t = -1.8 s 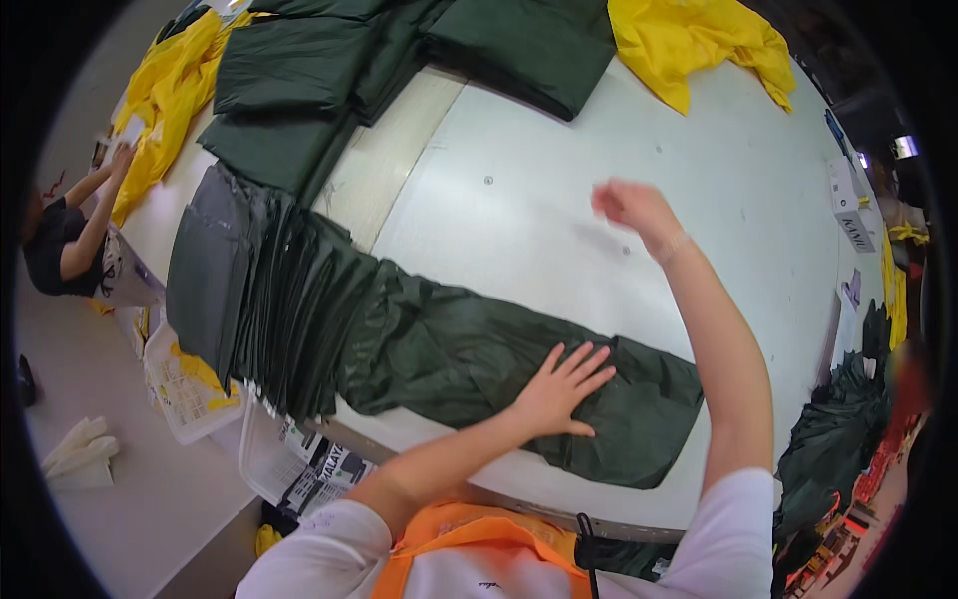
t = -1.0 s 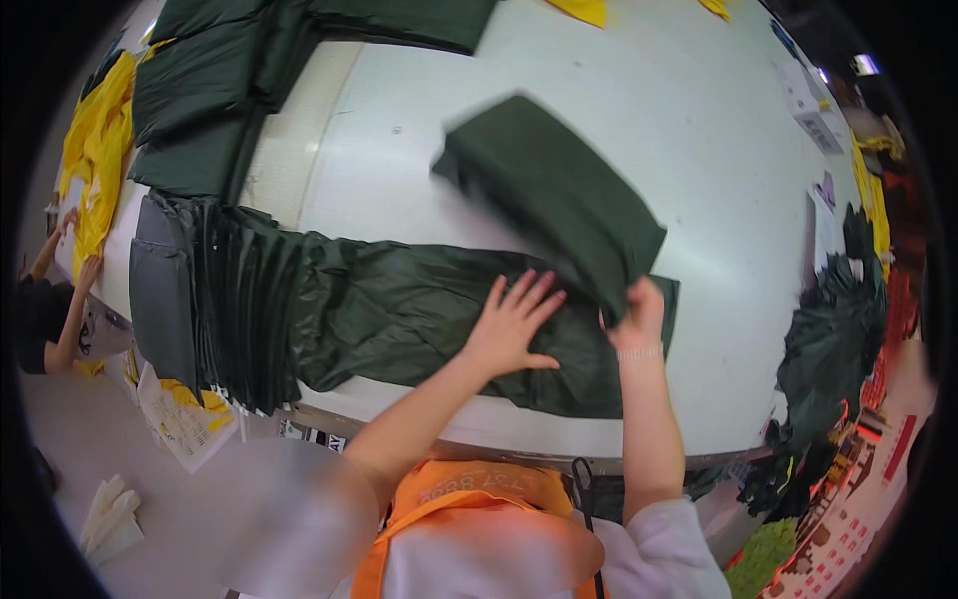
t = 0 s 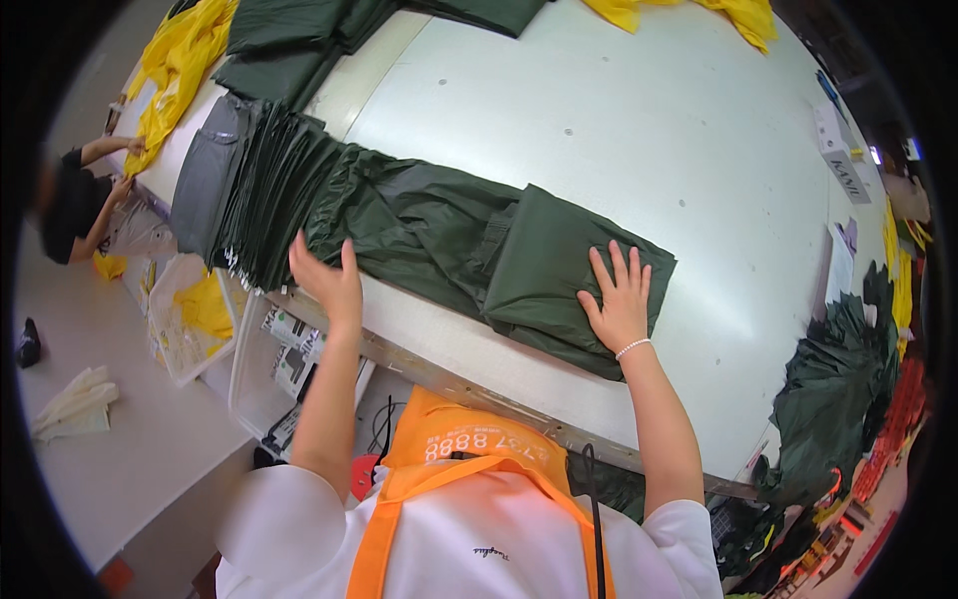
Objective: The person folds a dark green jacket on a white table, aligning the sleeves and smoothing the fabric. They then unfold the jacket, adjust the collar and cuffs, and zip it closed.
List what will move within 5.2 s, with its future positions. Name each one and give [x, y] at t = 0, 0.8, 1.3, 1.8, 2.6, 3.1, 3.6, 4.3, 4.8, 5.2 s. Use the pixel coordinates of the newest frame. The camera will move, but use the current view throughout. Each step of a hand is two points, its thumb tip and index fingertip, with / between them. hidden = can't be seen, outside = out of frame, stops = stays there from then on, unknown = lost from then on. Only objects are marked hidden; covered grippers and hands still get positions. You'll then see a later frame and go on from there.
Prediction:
dark green jacket: [442, 240] [573, 279] [585, 315] [586, 339] [575, 344] [560, 373] [561, 361] [491, 254] [469, 246] [466, 243]
left hand: [347, 243]/[301, 234] [580, 359]/[590, 357] [549, 388]/[555, 392] [606, 412]/[604, 365] [552, 396]/[538, 372] [525, 410]/[493, 382] [521, 404]/[490, 392] [491, 323]/[471, 310] [262, 194]/[263, 188] [249, 205]/[239, 191]
right hand: [581, 292]/[593, 251] [625, 290]/[620, 268] [648, 333]/[650, 319] [651, 383]/[662, 368] [625, 392]/[625, 383] [616, 369]/[646, 334] [600, 366]/[608, 347] [471, 325]/[476, 286] [468, 309]/[481, 246] [467, 308]/[476, 244]

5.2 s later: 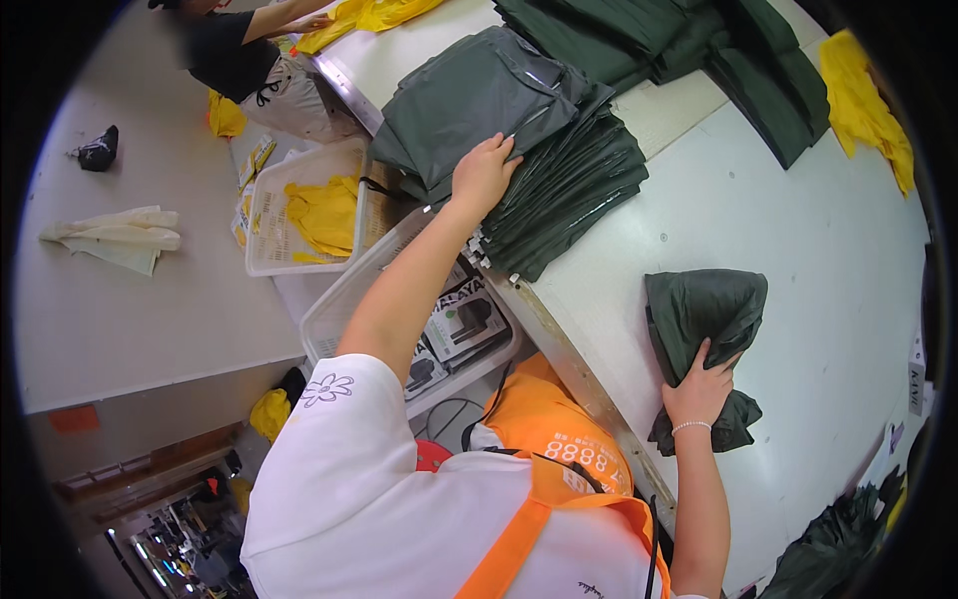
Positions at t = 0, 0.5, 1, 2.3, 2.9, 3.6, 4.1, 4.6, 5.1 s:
dark green jacket: [704, 332] [762, 466] [727, 505] [652, 483] [673, 480] [701, 476] [747, 390] [771, 429] [776, 436]
green zip pouch with Himalaya label: [479, 108] [683, 290] [709, 365] [723, 402] [754, 429] [783, 436] [753, 410] [783, 444] [774, 444]
left hand: [520, 161]/[509, 138] [688, 384]/[701, 354] [676, 394]/[678, 384] [629, 480]/[627, 465] [684, 498]/[697, 497] [644, 439]/[678, 427] [696, 433]/[705, 423] [774, 433]/[776, 418] [770, 416]/[783, 411]
right hand: [674, 384]/[712, 338] [762, 477]/[763, 462] [691, 525]/[711, 514] [680, 441]/[697, 430] [685, 440]/[691, 420] [781, 457]/[763, 425] [699, 516]/[716, 498] [718, 455]/[713, 444] [725, 459]/[721, 447]

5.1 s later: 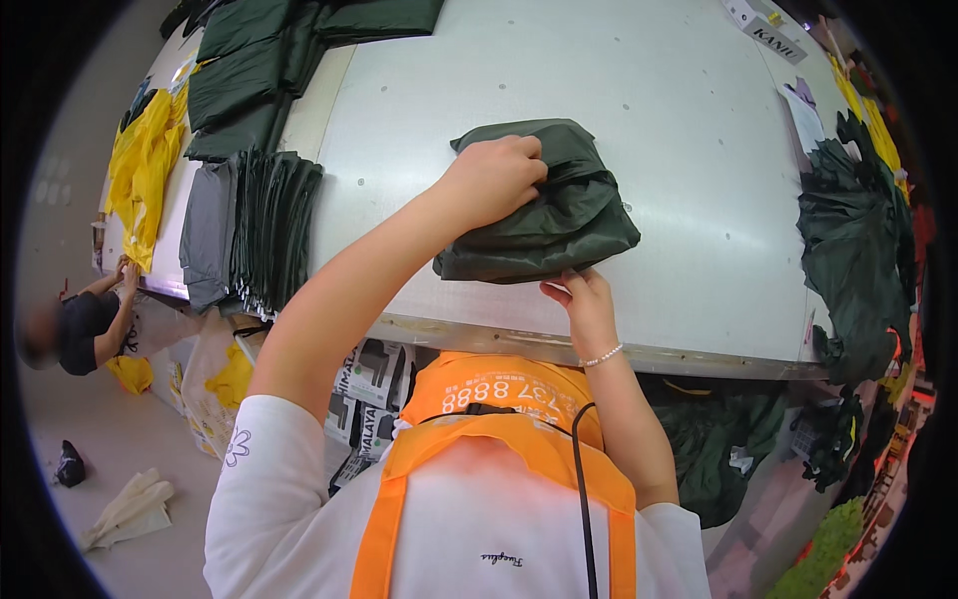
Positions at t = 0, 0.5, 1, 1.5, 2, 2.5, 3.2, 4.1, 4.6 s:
dark green jacket: [566, 195] [562, 172] hidden hidden hidden hidden hidden hidden hidden
green zip pouch with Himalaya label: [539, 202] [533, 192] [553, 191] [554, 183] [559, 200] [573, 213] [581, 262] [577, 270] [577, 274]
left hand: [530, 190]/[541, 172] [527, 250]/[578, 209] [558, 228]/[590, 165] [554, 246]/[605, 216] [586, 270]/[618, 242] [615, 266]/[640, 239] [601, 337]/[629, 326] [619, 300]/[642, 244] [626, 270]/[639, 233]
right hand: [565, 266]/[551, 261] [563, 259]/[548, 258] [585, 257]/[574, 266] [588, 273]/[592, 264] [581, 324]/[579, 305] [589, 316]/[589, 312] [607, 345]/[614, 358] [628, 300]/[627, 303] [640, 280]/[645, 273]

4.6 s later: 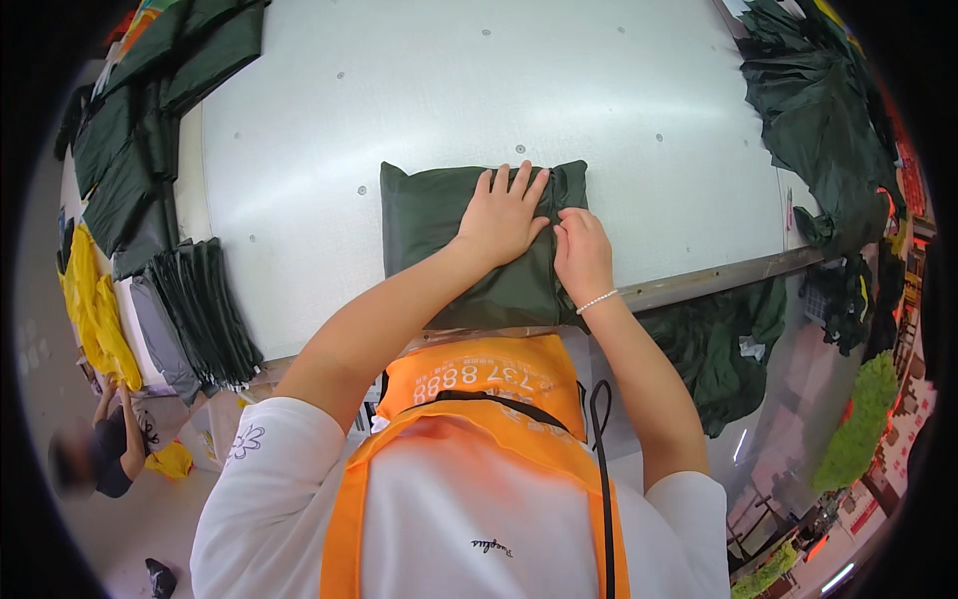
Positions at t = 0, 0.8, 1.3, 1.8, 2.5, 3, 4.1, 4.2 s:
left hand: [539, 220]/[541, 173] [537, 168]/[529, 172] [541, 163]/[532, 166] [548, 161]/[532, 166] [556, 196]/[512, 165] [555, 198]/[509, 160] [543, 177]/[511, 165] [543, 177]/[512, 164]
right hand: [556, 229]/[559, 219] [553, 170]/[557, 174] [554, 166]/[557, 168] [561, 226]/[570, 215] [571, 239]/[594, 238] [565, 233]/[582, 237] [554, 201]/[548, 196] [556, 207]/[551, 203]

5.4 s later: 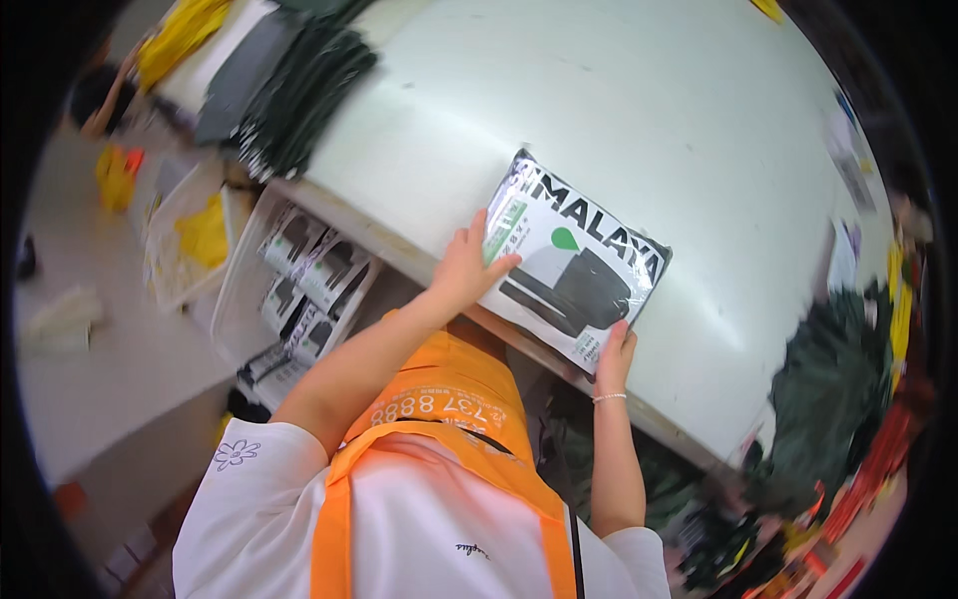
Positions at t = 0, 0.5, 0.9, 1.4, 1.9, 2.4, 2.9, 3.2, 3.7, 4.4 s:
green zip pouch with Himalaya label: [572, 262] [339, 339] [282, 329] [282, 329] hidden hidden hidden hidden hidden hidden
dark green hooded jacket: hidden hidden hidden hidden [604, 519] [609, 520] [624, 572] [595, 566] [572, 595] outside
left hand: [511, 261]/[475, 211] [288, 383]/[268, 380] [266, 394]/[258, 396] [345, 325]/[336, 299] [593, 388]/[621, 358] [594, 386]/[626, 361] [573, 518]/[607, 518] [550, 534]/[555, 529] [591, 559]/[603, 556] [416, 456]/[399, 438]
right hand: [618, 320]/[612, 326] [351, 339]/[375, 296] [332, 376]/[343, 353] [472, 411]/[477, 408] [590, 485]/[588, 484] [590, 509]/[595, 506] [580, 595]/[579, 592] [607, 598]/[619, 591] outside/[626, 595] outside

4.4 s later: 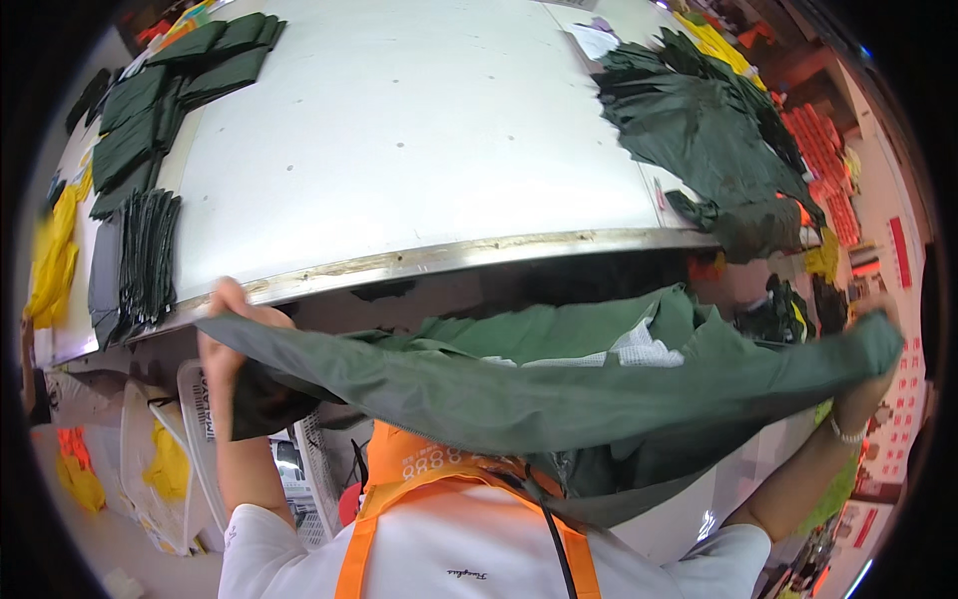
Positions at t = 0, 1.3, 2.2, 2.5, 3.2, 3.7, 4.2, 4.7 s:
dark green hooded jacket: [554, 389] [451, 167] [403, 148] [427, 129] [440, 160] [427, 155] stops
left hand: [258, 318]/[245, 318] [346, 111]/[333, 118] [463, 132]/[471, 140] [404, 153]/[407, 149] [419, 165]/[417, 149] [430, 207]/[427, 194] [433, 202]/[432, 193] [428, 177]/[425, 169]
right hand: [864, 325]/[866, 307] [533, 110]/[546, 116] [441, 196]/[447, 201] [461, 138]/[454, 144] [520, 140]/[530, 149] [518, 113]/[531, 122] [516, 111]/[528, 119] [525, 106]/[537, 116]

